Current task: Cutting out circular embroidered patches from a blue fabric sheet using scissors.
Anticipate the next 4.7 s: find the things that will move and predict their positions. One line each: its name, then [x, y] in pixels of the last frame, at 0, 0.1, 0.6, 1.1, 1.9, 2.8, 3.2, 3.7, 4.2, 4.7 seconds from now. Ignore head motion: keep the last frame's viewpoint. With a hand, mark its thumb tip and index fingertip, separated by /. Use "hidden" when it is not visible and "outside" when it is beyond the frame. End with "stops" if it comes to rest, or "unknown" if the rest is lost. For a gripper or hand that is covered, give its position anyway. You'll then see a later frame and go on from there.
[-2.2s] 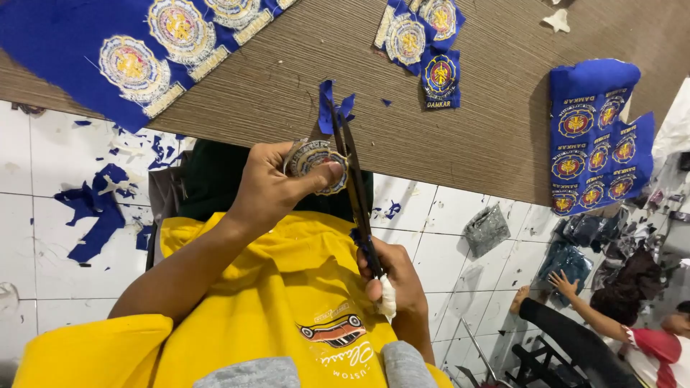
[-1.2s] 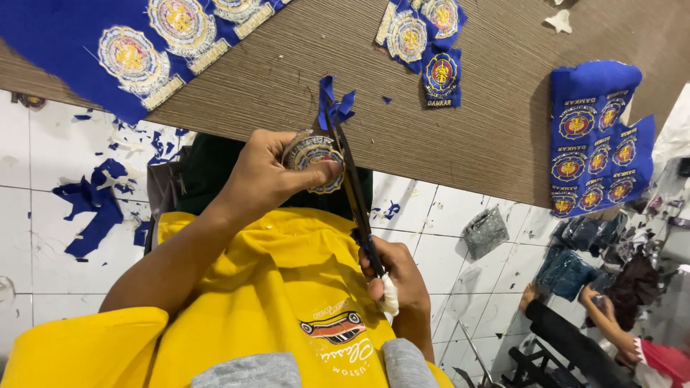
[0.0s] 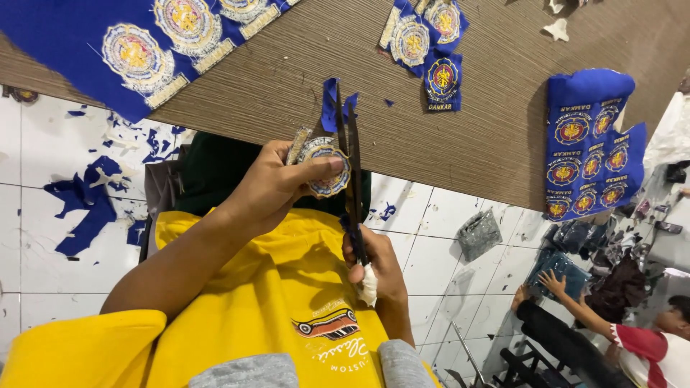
large black scissors: [353, 194] [351, 195] [365, 198] [356, 207] [354, 204] [351, 198] [355, 203] [354, 200] [382, 201] [370, 225]
trimmed round embroidered patch: [321, 166] [321, 168] [316, 142] [320, 156] [322, 155] [319, 151] [321, 154] [320, 152] [328, 183] [315, 198]
left hand: [342, 162]/[330, 167] [345, 160]/[331, 162] [337, 154]/[320, 132] [334, 167]/[326, 147] [338, 166]/[331, 148] [338, 159]/[326, 136] [339, 163]/[329, 140] [342, 165]/[330, 136] [327, 158]/[331, 169] [327, 183]/[315, 195]
right hand: [351, 283]/[345, 254] [346, 276]/[343, 251] [371, 287]/[348, 253] [377, 303]/[353, 269] [369, 297]/[355, 267] [354, 282]/[346, 258] [367, 296]/[351, 263] [364, 296]/[354, 263] [394, 290]/[374, 258] [406, 311]/[383, 277]

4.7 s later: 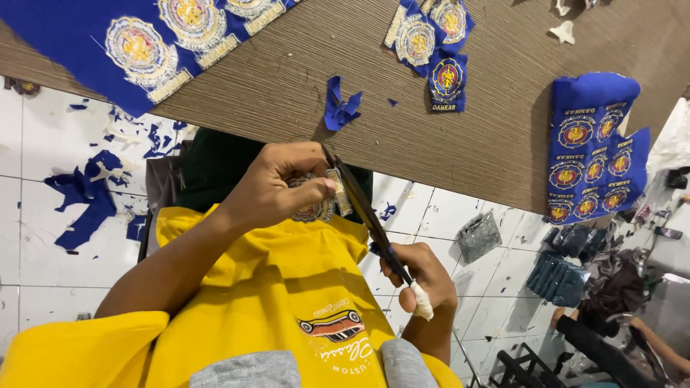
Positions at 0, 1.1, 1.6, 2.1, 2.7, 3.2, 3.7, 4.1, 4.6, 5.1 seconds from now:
large black scissors: [372, 224] [373, 202] [368, 197] [363, 198] [371, 191] [391, 193] [365, 197] [367, 197] [413, 191] [469, 157]
trimmed round embroidered patch: [318, 196] [318, 146] [287, 172] [332, 164] [317, 163] [319, 159] [318, 165] [314, 164] [327, 182] [353, 220]
left hand: [330, 182]/[318, 193] [329, 159]/[327, 157] [274, 149]/[331, 125] [330, 146]/[325, 127] [309, 131]/[313, 125] [307, 128]/[309, 123] [305, 133]/[309, 123] [300, 134]/[308, 125] [326, 144]/[323, 129] [359, 197]/[370, 183]
right hand: [407, 312]/[385, 277] [370, 288]/[363, 259] [365, 284]/[357, 257] [356, 286]/[356, 250] [362, 236]/[389, 242] [366, 247]/[404, 242] [353, 246]/[387, 251] [362, 243]/[394, 261] [369, 246]/[377, 241] [368, 201]/[382, 214]

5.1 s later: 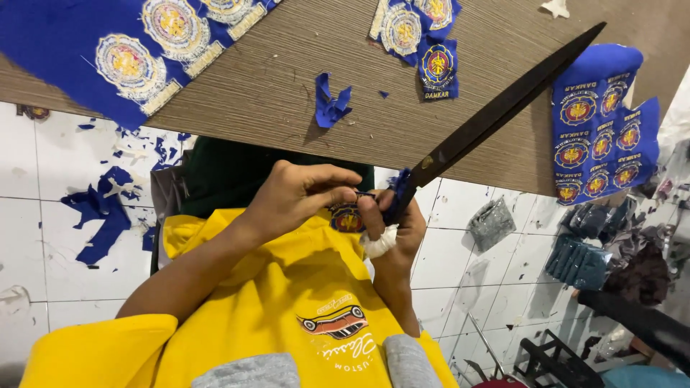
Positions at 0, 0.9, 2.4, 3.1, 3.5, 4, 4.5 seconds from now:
large black scissors: [458, 143] [507, 156] [515, 174] [477, 132] [499, 95] [501, 92] [492, 90]
trimmed round embroidered patch: [347, 216] [365, 200] [364, 171] [343, 120] outside outside outside
blue fabric strip with five patches: [140, 45] [140, 45] [140, 45] [140, 45] [140, 45] [140, 45] outside
left hand: [351, 192]/[361, 178] [327, 165]/[335, 169] [358, 190]/[356, 144] [327, 129]/[329, 116] [353, 13]/[354, 0] outside [386, 10]/outside
right hand: [361, 196]/[376, 208] [390, 187]/[402, 198] [395, 165]/[403, 181] [437, 178]/[413, 176] [449, 134]/[427, 144] [451, 132]/[432, 142] [446, 120]/[429, 136]

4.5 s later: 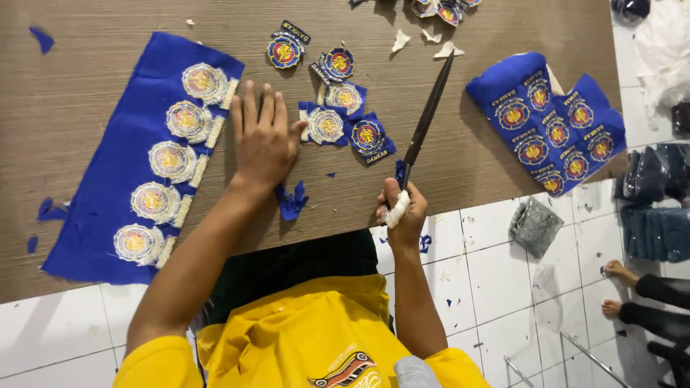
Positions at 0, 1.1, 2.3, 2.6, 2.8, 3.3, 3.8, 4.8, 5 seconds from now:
large black scissors: [417, 140] [421, 149] [471, 160] [395, 208] [356, 224] [351, 208] [343, 208] [364, 220] [364, 218]
embroidered patch on blue fabric square: [323, 125] [310, 104] [323, 151] [308, 133] [305, 136] [309, 131] [308, 131] [318, 132] [319, 133]
left hand: [308, 122]/[280, 94] [304, 119]/[293, 105] [337, 168]/[328, 154] [336, 160]/[325, 151] [337, 161]/[327, 148] [333, 150]/[325, 142] [332, 145]/[324, 138] [339, 157]/[330, 164] [338, 157]/[330, 166]
right hand: [391, 177]/[385, 193] [390, 187]/[386, 198] [386, 189]/[399, 200] [402, 279]/[372, 259] [374, 292]/[357, 289] [364, 281]/[352, 281] [348, 278]/[343, 282] [374, 295]/[371, 288] [374, 291]/[374, 288]

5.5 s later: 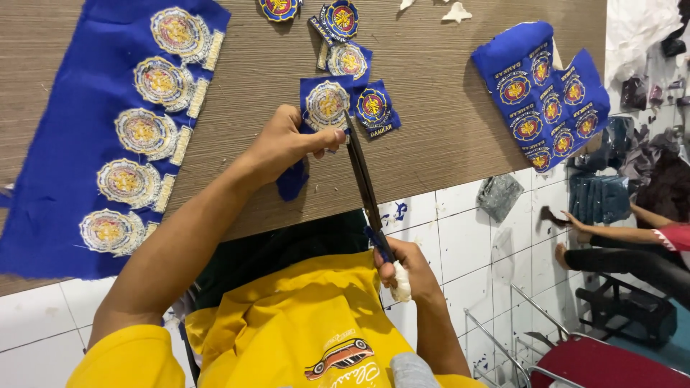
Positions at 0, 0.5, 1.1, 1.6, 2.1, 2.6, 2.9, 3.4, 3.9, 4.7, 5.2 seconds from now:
embroidered patch on blue fabric square: [326, 105] [319, 89] [314, 77] [350, 103] [349, 113] [347, 117] [347, 119] [349, 121] [349, 123] [349, 122] [361, 115]
left hand: [346, 133]/[339, 141] [332, 126]/[322, 103] [335, 111]/[321, 97] [338, 120]/[336, 109] [345, 129]/[322, 111] [347, 136]/[313, 117] [346, 136]/[310, 119] [348, 139]/[312, 122] [348, 142]/[312, 125] [346, 140]/[314, 128] [340, 128]/[339, 121]
right hand: [383, 273]/[378, 266] [387, 274]/[370, 267] [381, 280]/[366, 270] [377, 278]/[364, 268] [370, 268]/[358, 257] [372, 268]/[359, 255] [371, 264]/[358, 257] [371, 259]/[359, 256] [368, 256]/[359, 257] [361, 253]/[356, 260] [376, 277]/[357, 273]

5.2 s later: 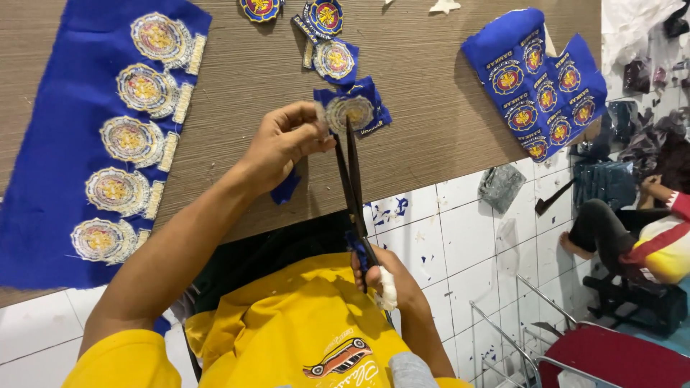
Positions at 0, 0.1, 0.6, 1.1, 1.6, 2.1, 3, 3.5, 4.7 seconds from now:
embroidered patch on blue fabric square: [348, 113] [344, 108] [349, 119] [357, 130] [359, 139] [358, 142] [358, 140] [357, 132] [338, 140]
left hand: [327, 127]/[326, 119] [325, 127]/[325, 121] [335, 135]/[337, 122] [339, 144]/[334, 115] [337, 151]/[307, 126] [338, 155]/[304, 129] [337, 151]/[305, 130] [344, 150]/[326, 124] [349, 161]/[344, 160]
right hand: [370, 276]/[353, 272] [372, 275]/[358, 270] [370, 271]/[361, 261] [372, 275]/[362, 264] [381, 277]/[369, 266] [381, 279]/[367, 265] [365, 264]/[367, 265] [367, 275]/[361, 262] [375, 272]/[354, 257]

